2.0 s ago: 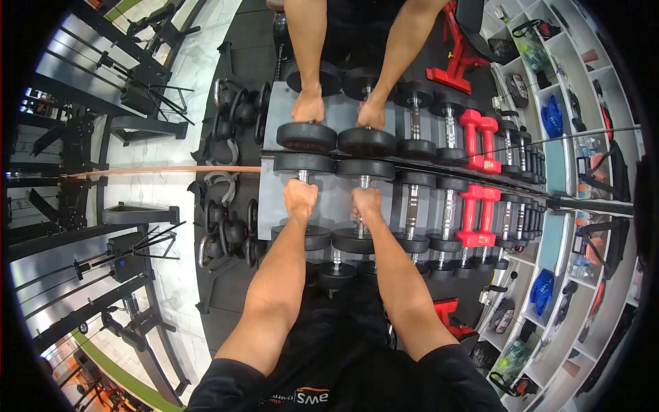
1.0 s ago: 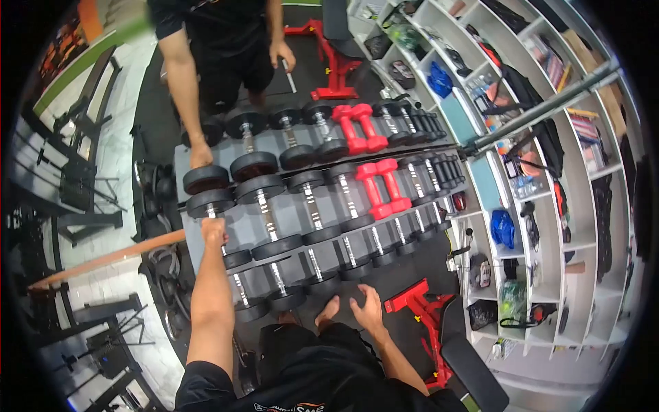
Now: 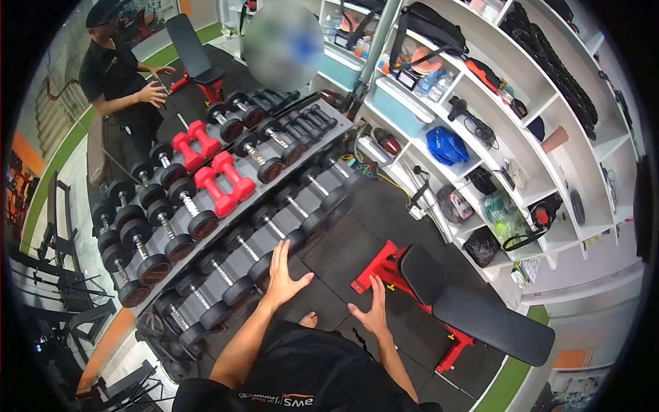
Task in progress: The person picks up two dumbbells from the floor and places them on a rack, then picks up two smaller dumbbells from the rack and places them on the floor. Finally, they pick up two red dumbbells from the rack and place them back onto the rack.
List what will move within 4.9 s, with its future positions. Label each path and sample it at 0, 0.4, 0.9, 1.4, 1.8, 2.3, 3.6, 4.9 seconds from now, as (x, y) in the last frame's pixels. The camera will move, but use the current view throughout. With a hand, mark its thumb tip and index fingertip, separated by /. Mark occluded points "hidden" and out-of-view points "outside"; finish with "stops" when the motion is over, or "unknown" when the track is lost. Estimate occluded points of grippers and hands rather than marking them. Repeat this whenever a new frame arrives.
left hand: (312, 277)/(286, 241) (353, 249)/(326, 206) unknown
right hand: (350, 306)/(373, 277) (358, 262)/(386, 218) (370, 191)/(390, 155) (390, 155)/(394, 127) (420, 130)/(415, 105) (413, 115)/(409, 91) (342, 112)/(325, 98) (334, 115)/(333, 110)

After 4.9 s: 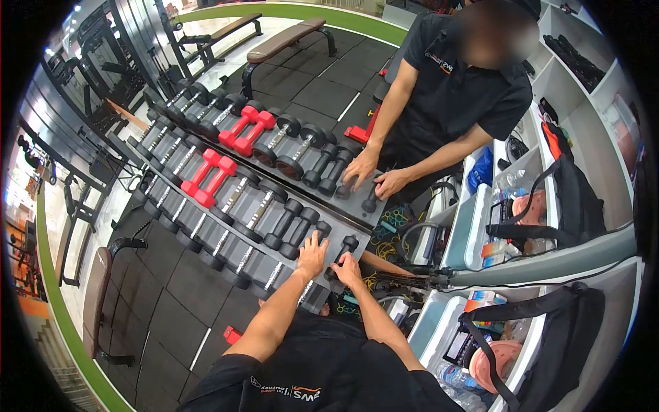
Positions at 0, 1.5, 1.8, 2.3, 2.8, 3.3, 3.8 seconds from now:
small black dumbbell: (341, 257) (351, 286) (339, 297) (245, 311) (163, 319) (129, 331) (115, 308)
small black dumbbell: (316, 242) (273, 295) (253, 308) (189, 339) (144, 363) (127, 374) (115, 364)
left hand: (321, 261)/(326, 240) (282, 285)/(280, 292) (267, 305)/(261, 305) (191, 333)/(192, 335) (139, 357)/(144, 362) (122, 369)/(125, 371) (112, 359)/(115, 363)
right hand: (331, 265)/(343, 261) (339, 276)/(345, 281) (323, 289)/(332, 292) (228, 304)/(241, 308) (150, 316)/(158, 317) (119, 332)/(125, 330) (108, 310)/(111, 308)

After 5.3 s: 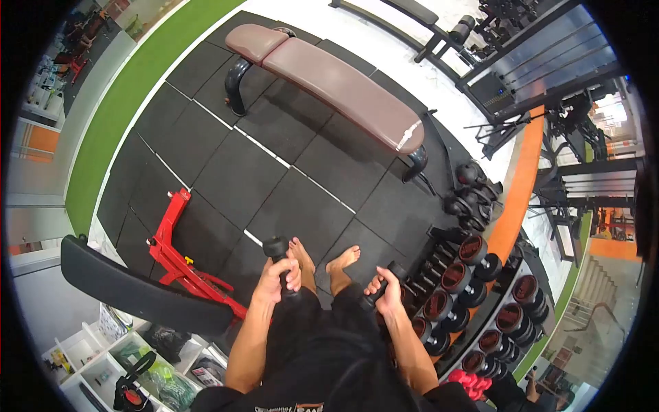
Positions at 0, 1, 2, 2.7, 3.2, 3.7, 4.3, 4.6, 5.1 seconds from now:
small black dumbbell: (382, 286) (344, 223) (342, 221) (343, 220) (305, 213) stops
small black dumbbell: (283, 269) (307, 202) (300, 185) (278, 185) stops
left hand: (293, 261)/(289, 264) (314, 196)/(312, 197) (307, 184)/(305, 183) (286, 183)/(277, 182) (297, 201)/(285, 194) (330, 233)/(319, 223) (341, 263)/(336, 254) (351, 287)/(348, 278) (392, 323)/(389, 310)
right hand: (381, 267)/(383, 278) (344, 219)/(346, 223) (339, 216)/(346, 221) (339, 216)/(347, 219) (342, 225)/(352, 229) (376, 253)/(389, 250) (373, 297)/(380, 282) (372, 319)/(380, 303) (403, 362)/(413, 341)

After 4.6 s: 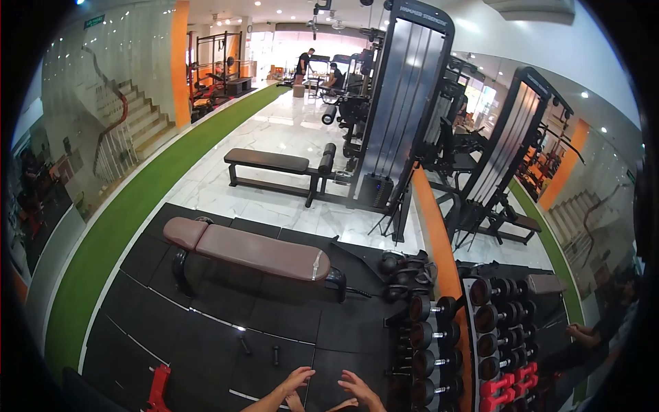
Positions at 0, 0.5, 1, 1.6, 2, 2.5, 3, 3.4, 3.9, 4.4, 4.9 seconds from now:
left hand: (313, 371)/(311, 369) (358, 378)/(354, 374) (404, 392)/(401, 387) (443, 401)/(441, 401) outside outside outside outside outside outside outside
right hand: (338, 382)/(343, 373) (389, 398)/(389, 383) outside/(437, 403) outside outside unknown

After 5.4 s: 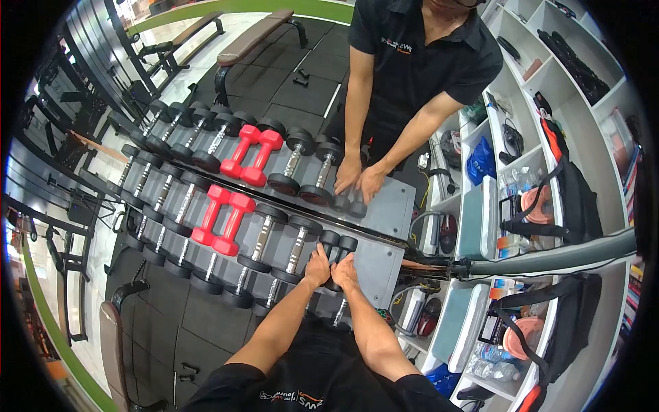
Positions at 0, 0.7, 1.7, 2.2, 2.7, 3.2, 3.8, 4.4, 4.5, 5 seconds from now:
medium all-black dumbbell: (341, 262) (344, 265) (345, 265) (347, 265) (349, 315) (326, 349) (308, 395) outside outside outside
medium all-black dumbbell: (323, 255) (322, 257) (324, 268) (298, 301) (235, 322) (220, 334) outside (217, 404) (214, 398) (223, 402)
left hand: (333, 265)/(317, 244) (331, 264)/(321, 250) (337, 267)/(335, 265) (313, 301)/(308, 299) (246, 329)/(243, 323) (230, 341)/(225, 336) outside (227, 411)/(221, 404) (225, 408)/(219, 402) outside/(231, 410)
right hand: (333, 265)/(350, 257) (338, 262)/(346, 259) (336, 260)/(351, 257) (339, 262)/(344, 258) (338, 310)/(343, 312) (314, 345)/(319, 341) (293, 398)/(297, 396) outside outside outside

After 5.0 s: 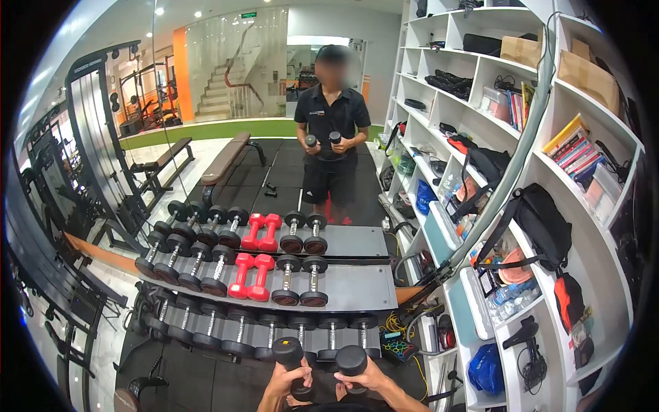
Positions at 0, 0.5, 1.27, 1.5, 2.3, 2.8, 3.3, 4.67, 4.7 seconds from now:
medium all-black dumbbell: (353, 370) (372, 367) (271, 401) outside (147, 390) (131, 403) outside outside outside
medium all-black dumbbell: (295, 368) (314, 382) outside outside outside outside hidden outside outside
left hand: (309, 370)/(304, 367) (329, 381)/(321, 378) outside outside outside outside unknown
right hand: (336, 375)/(342, 374) (357, 377)/(360, 372) outside/(264, 406) outside (148, 399)/(149, 395) outside/(135, 408) outside outside outside

